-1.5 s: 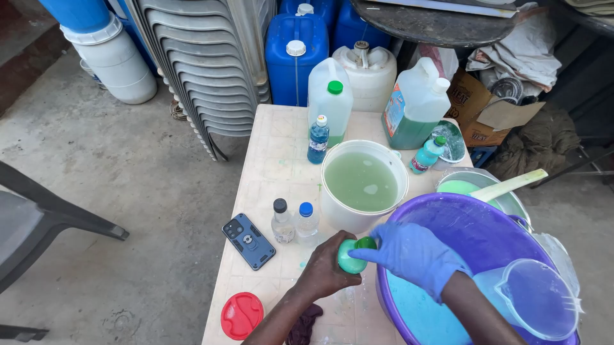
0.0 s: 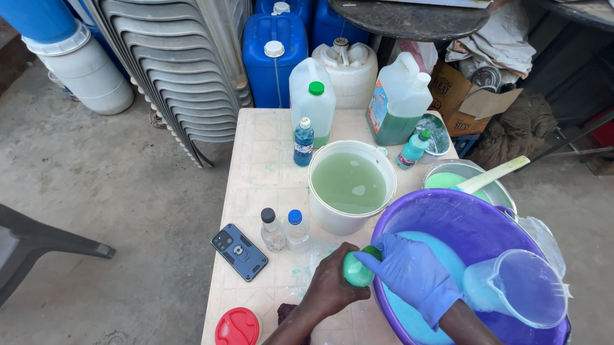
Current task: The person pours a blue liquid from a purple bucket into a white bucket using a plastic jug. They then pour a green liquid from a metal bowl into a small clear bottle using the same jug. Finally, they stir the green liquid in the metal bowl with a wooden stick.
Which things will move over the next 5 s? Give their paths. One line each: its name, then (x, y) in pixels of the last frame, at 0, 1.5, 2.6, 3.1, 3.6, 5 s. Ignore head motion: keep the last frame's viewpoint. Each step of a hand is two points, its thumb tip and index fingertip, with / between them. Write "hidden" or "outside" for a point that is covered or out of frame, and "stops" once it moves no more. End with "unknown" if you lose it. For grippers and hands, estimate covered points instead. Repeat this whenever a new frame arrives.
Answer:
green soda bottle with green cap: (359, 268) (283, 157) (271, 159) stops
teal bottle with green cap: (413, 149) (414, 155) (290, 158) (294, 171) stops
left hand: (368, 296)/(360, 262) (299, 159)/(285, 139) (279, 168)/(267, 147) (265, 175)/(248, 154) (242, 213)/(225, 191) (374, 281)/(353, 261)
right hand: (359, 257)/(383, 256) (417, 145)/(423, 144) (291, 151)/(290, 144) (296, 168)/(294, 161) (291, 153)/(297, 139) (561, 306)/(558, 277)

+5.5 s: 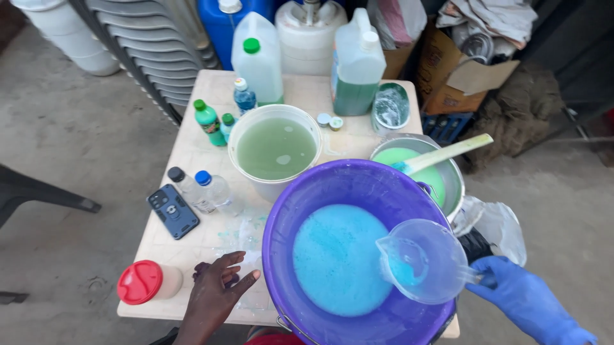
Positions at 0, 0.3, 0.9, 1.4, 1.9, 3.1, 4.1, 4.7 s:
clear plastic measuring jug: (424, 261) (395, 241) (384, 217) (290, 123) (274, 150) (274, 121) (264, 146) (265, 141)
left hand: (257, 273)/(244, 254) (252, 272)/(239, 254) (223, 244)/(214, 227) (202, 216)/(201, 199) (182, 227)/(185, 213) (195, 240)/(193, 225) (200, 246)/(197, 230) (204, 254)/(198, 235)
right hand: (464, 282)/(474, 276) (439, 274)/(438, 251) (371, 259)/(372, 246) (287, 154)/(296, 147) (278, 174)/(279, 163) (271, 151)/(276, 137) (263, 132)/(275, 140) (268, 146)/(280, 139)

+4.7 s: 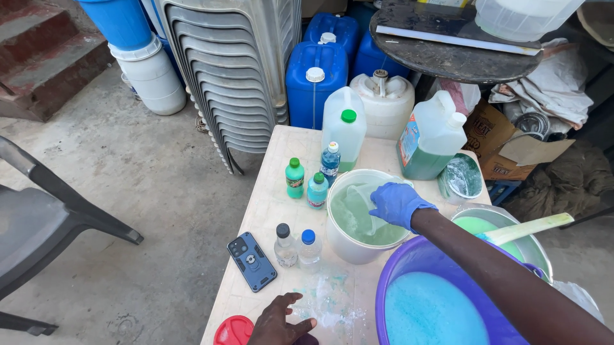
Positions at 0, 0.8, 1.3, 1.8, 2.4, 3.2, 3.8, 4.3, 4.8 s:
clear plastic measuring jug: (363, 205) (382, 176) (383, 187) (402, 178) (593, 235) (592, 288) (564, 325) (580, 327) (599, 334)
purple bucket: (465, 300) (465, 300) (465, 300) (465, 300) (465, 300) (467, 316) (414, 325) (409, 325) (405, 341)
left hand: (316, 321)/(300, 296) (321, 317)/(306, 294) (323, 319)/(308, 295) (329, 325)/(311, 295) (373, 303)/(369, 295) (398, 288)/(381, 274) (357, 284)/(351, 273) (323, 248)/(297, 221) (324, 244)/(318, 227)
right hand: (370, 211)/(381, 206) (374, 208)/(387, 208) (386, 219)/(396, 214) (414, 192)/(431, 203) (597, 277)/(586, 272) (581, 309)/(555, 304) (532, 337)/(517, 333) (538, 338)/(528, 337) (560, 344)/(543, 341)

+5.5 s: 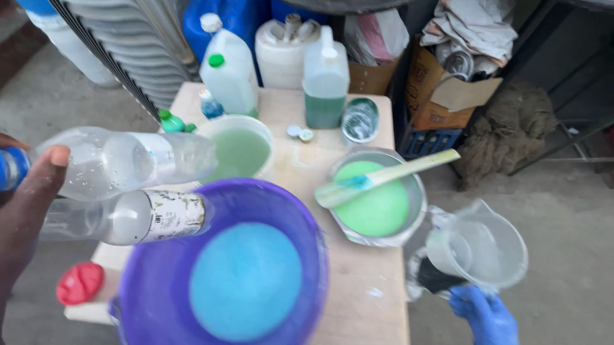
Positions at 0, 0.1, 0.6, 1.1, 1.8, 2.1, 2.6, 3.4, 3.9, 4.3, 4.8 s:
clear plastic measuring jug: (477, 249) (488, 236) (460, 220) (399, 197) (365, 199) (369, 200) (397, 273) (432, 155) (430, 191) (413, 195) (398, 182)
clear bottle with blue neck ring: (120, 163) (186, 194) (376, 292) (373, 267) (365, 265) (367, 269) (357, 320) (364, 312) (363, 289) (356, 287) (349, 287)
clear bottle with worn white label: (134, 217) (184, 249) (301, 286) (380, 310) (380, 302) (379, 303) hidden hidden (374, 327) (370, 331) (369, 330)
blue bottle cap: (10, 168) (66, 214) (385, 286) (377, 259) (371, 254) (372, 261) (375, 332) (383, 327) (372, 292) (363, 289) (355, 287)
left hand: (57, 151)/(33, 162) (139, 197)/(99, 196) (399, 288)/(383, 281) (393, 263)/(373, 254) (387, 256)/(368, 246) (387, 263)/(370, 253) (390, 326)/(369, 316) (398, 323)/(380, 315) (386, 291)/(371, 280) (378, 291)/(361, 278) (370, 287)/(352, 275)
right hand: (464, 288)/(461, 289) (479, 278)/(469, 280) (449, 258)/(446, 260) (400, 257)/(396, 245) (383, 255)/(377, 241) (384, 248)/(382, 240) (420, 263)/(430, 283) (455, 168)/(453, 186) (452, 214)/(452, 229) (434, 210)/(433, 227) (420, 197)/(412, 214)

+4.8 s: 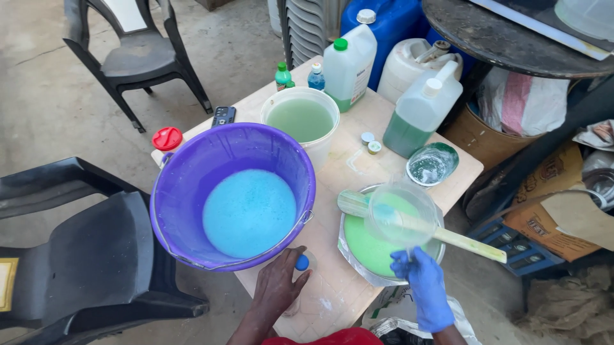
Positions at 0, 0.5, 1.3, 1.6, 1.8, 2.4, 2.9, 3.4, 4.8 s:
clear plastic measuring jug: (401, 215) (322, 98) (314, 116) stops
clear bottle with blue neck ring: (301, 264) (303, 262) (315, 257) (324, 257) (327, 253) (341, 264) (325, 278) (305, 270) (324, 195)
clear bottle with worn white label: (290, 307) hidden hidden hidden (270, 309) (255, 308) (247, 317) hidden hidden
blue bottle cap: (301, 262) (304, 260) (321, 250) (332, 244) (342, 235) (361, 250) (343, 265) (329, 292) (335, 291)
left hand: (309, 270)/(304, 250) (309, 268)/(302, 246) (328, 264)/(307, 228) (343, 264)/(316, 222) (340, 268)/(320, 231) (343, 288)/(341, 248) (327, 298)/(327, 258) (319, 289)/(302, 247) (279, 286)/(264, 299)
right hand: (416, 247)/(397, 254) (334, 127)/(330, 134) (312, 254)/(313, 235) (326, 251)/(336, 256) (329, 237)/(340, 245) (356, 256)/(355, 254) (328, 262)/(338, 268) (325, 284)/(330, 297) (314, 199)/(323, 198)

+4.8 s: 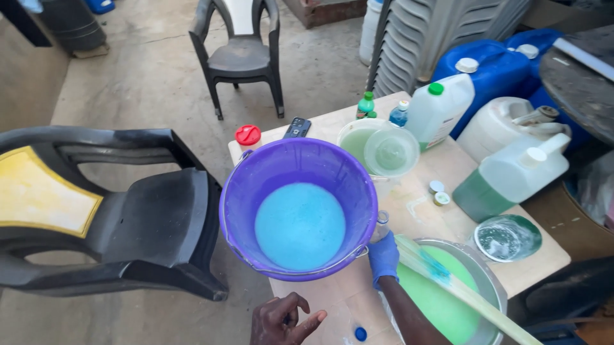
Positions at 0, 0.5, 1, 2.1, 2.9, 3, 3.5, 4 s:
clear bottle with worn white label: hidden hidden outside (387, 314) outside outside outside (340, 339)
black bottle cap: hidden hidden (385, 291) (382, 279) (360, 307) (358, 310) (347, 324) hidden
left hand: (324, 311)/(304, 317) (328, 305)/(310, 308) (385, 290)/(401, 283) (386, 283)/(384, 267) (332, 329)/(328, 294) (336, 329)/(327, 293) outside/(403, 340) outside/(339, 323)
right hand: (369, 232)/(377, 233) (370, 260)/(395, 246) (368, 344)/(351, 339) (368, 306)/(383, 308) (402, 344)/(413, 337) (406, 344)/(414, 343) outside/(409, 344) (470, 307)/(473, 291)

